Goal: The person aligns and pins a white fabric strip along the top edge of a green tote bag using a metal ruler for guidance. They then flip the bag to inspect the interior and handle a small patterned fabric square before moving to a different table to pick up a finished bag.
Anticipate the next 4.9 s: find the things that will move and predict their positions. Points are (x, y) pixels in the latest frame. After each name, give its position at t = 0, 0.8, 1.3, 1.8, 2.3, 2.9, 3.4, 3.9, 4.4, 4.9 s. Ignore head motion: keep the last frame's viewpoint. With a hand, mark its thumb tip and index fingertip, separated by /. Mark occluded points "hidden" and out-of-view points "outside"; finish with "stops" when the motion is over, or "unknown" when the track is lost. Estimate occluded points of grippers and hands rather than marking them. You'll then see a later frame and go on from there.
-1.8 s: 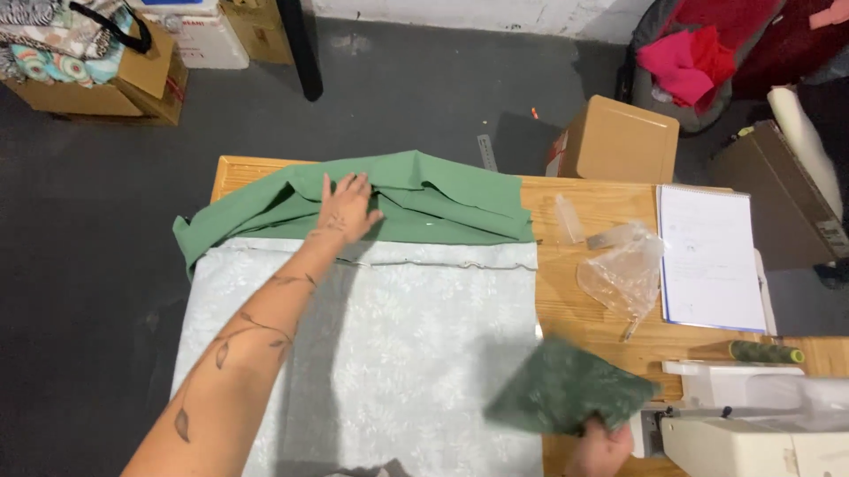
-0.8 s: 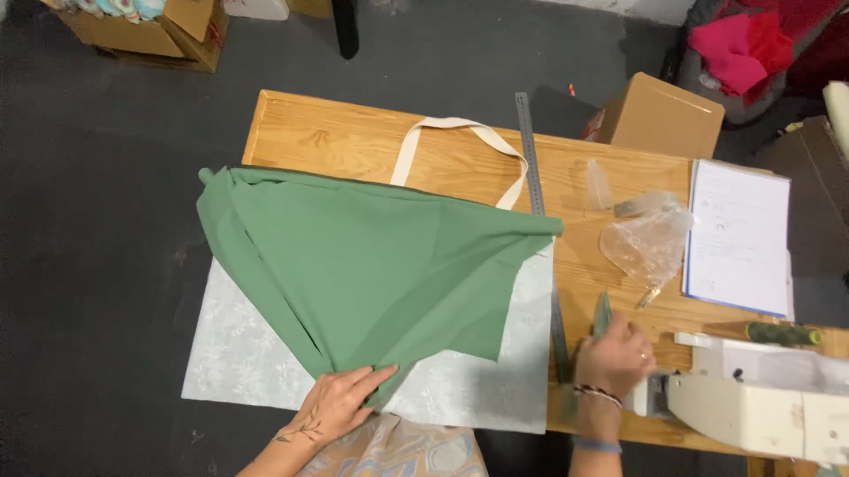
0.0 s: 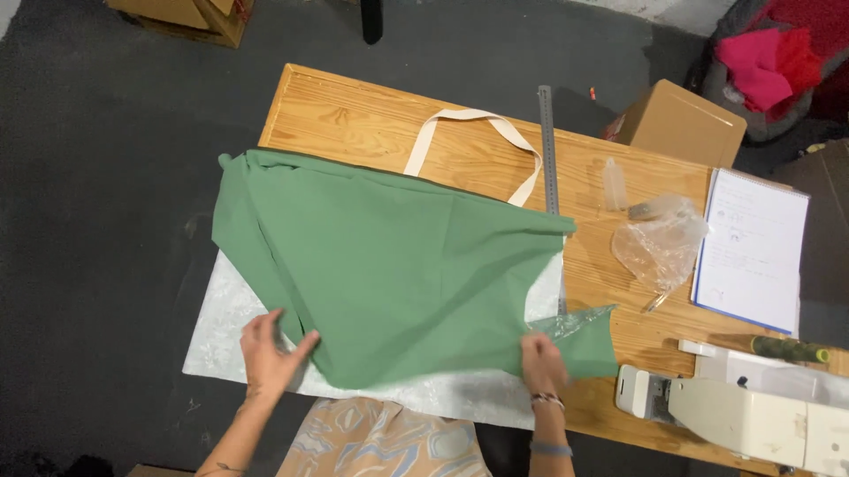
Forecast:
green tote bag panel with lining and white straps: (385, 272) (390, 282) (392, 213) (455, 19) (442, 199) (426, 116) (391, 222) (395, 235) (396, 235) (388, 228)
small green leaf-print fabric square: (581, 342) (581, 342) (581, 342) (581, 342) (581, 342) (581, 342) (581, 342) (581, 342) (581, 342) (595, 220)
left hand: (314, 338)/(282, 311) (231, 294)/(239, 278) (265, 63)/(281, 76) outside outside/(10, 62) (90, 11)/outside (239, 249)/(216, 248) (226, 307)/(216, 310) (215, 306)/(157, 312) (439, 236)/(442, 209)
right hand: (530, 340)/(526, 353) (534, 362)/(536, 366) (560, 144)/(550, 133) outside outside (777, 147)/(760, 106) (545, 338)/(548, 343) (533, 354)/(541, 361) (545, 355)/(548, 360) (579, 250)/(595, 265)

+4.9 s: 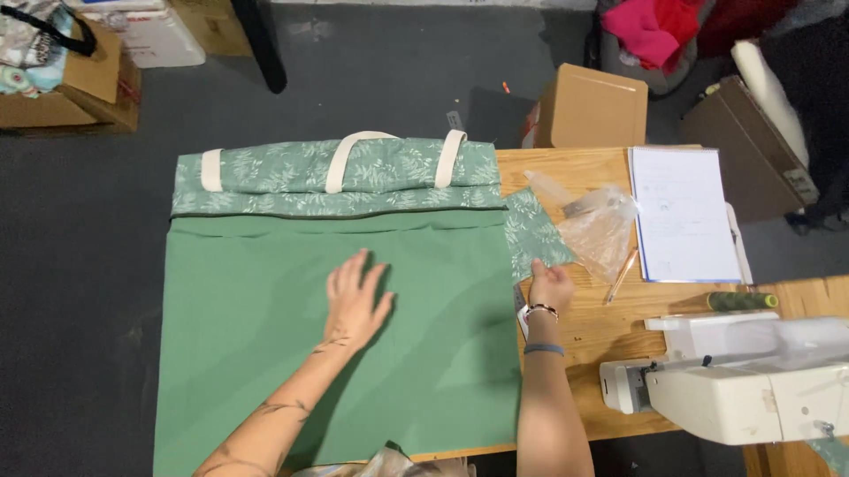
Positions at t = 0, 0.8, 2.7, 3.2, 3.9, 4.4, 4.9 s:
green tote bag panel with lining and white straps: (338, 291) (365, 283) stops
small green leaf-print fabric square: (535, 235) (416, 293) (412, 338) stops
left hand: (389, 294)/(384, 267) (418, 445)/(431, 440) unknown
right hand: (530, 260)/(549, 269) (472, 323)/(474, 319) outside outside outside outside outside

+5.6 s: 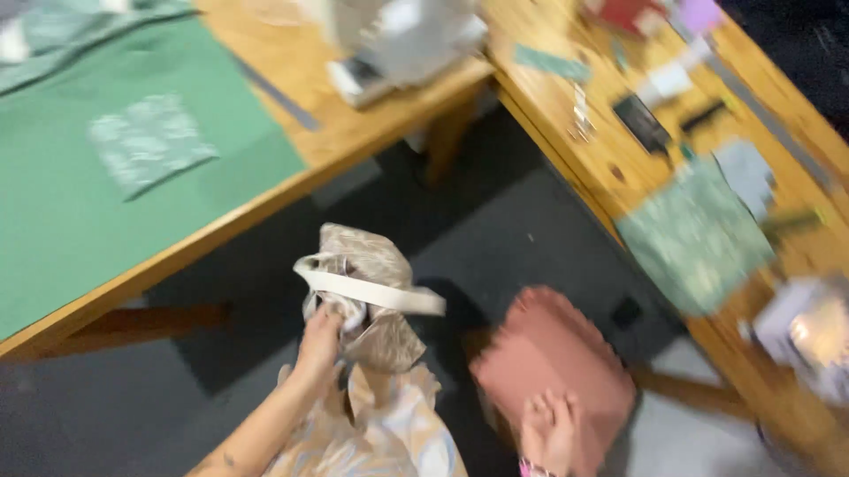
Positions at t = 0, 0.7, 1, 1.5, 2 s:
beige bamboo-print tote bag: (365, 302) (82, 386) (8, 374) outside (25, 197)
left hand: (346, 319)/(355, 309) outside outside outside (61, 93)/(68, 55)
right hand: (549, 395)/(565, 401) (84, 333)/(104, 274) (154, 302)/(155, 296) outside (161, 240)/(175, 250)

